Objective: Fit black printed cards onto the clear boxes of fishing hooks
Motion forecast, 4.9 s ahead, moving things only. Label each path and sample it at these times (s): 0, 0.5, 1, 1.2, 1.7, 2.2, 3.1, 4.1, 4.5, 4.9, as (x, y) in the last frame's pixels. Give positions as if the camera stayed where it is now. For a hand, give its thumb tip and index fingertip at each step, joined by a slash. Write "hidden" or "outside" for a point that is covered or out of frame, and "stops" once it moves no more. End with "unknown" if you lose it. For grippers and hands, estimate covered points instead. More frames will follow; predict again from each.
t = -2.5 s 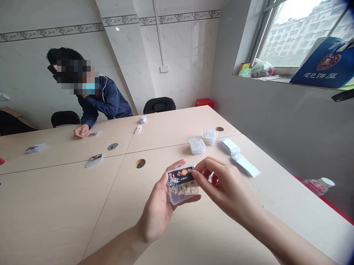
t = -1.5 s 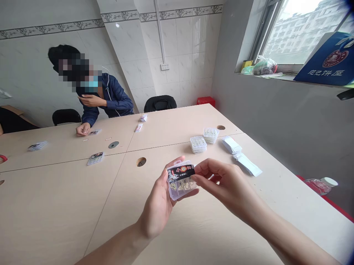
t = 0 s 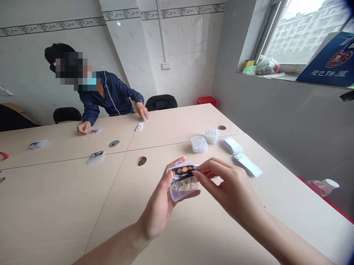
right hand: (198, 172)/(197, 179) (200, 172)/(199, 178) (199, 173)/(201, 179) (199, 173)/(203, 180) (198, 174)/(200, 180) (200, 176)/(200, 182) (199, 176)/(200, 182) (202, 177)/(201, 183) (202, 178)/(202, 184) (195, 178)/(200, 181)

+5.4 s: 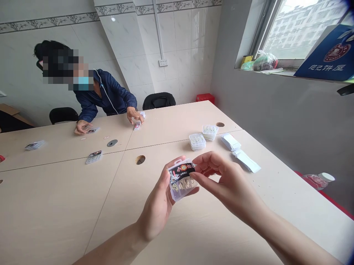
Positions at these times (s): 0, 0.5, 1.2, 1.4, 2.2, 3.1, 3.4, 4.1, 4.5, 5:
right hand: (194, 174)/(194, 169) (195, 170)/(198, 179) (195, 168)/(200, 179) (195, 169)/(200, 179) (194, 166)/(199, 178) (194, 166)/(198, 177) (194, 166)/(198, 177) (195, 166)/(198, 177) (194, 168)/(199, 179) (193, 169)/(197, 180)

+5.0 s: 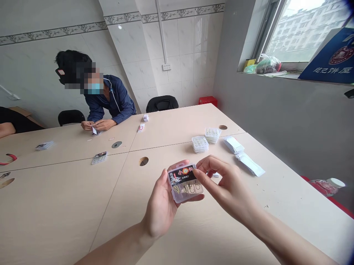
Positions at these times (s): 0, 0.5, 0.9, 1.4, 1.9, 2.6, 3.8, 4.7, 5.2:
right hand: (196, 171)/(200, 181) (195, 171)/(199, 180) (195, 174)/(198, 179) (195, 176)/(196, 179) (197, 174)/(196, 180) (196, 171)/(200, 180) (196, 171)/(201, 180) (197, 171)/(203, 176) (198, 166)/(203, 172)

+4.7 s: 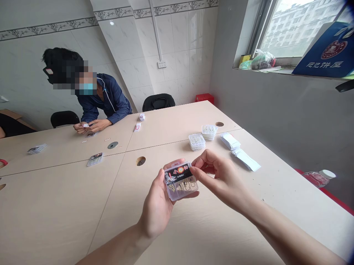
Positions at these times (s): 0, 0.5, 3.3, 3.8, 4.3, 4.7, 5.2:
stack of clear hook boxes: (196, 141) (196, 141) (199, 140) (200, 142) (181, 152) (175, 160) (176, 153)
stack of clear hook boxes: (209, 132) (209, 132) (209, 132) (209, 132) (209, 132) (209, 132) (203, 140)
left hand: (163, 168)/(182, 162) (164, 168)/(182, 161) (196, 143)/(196, 133) (200, 142)/(200, 137) (183, 153)/(184, 146) (176, 170)/(177, 142) (177, 162)/(177, 142)

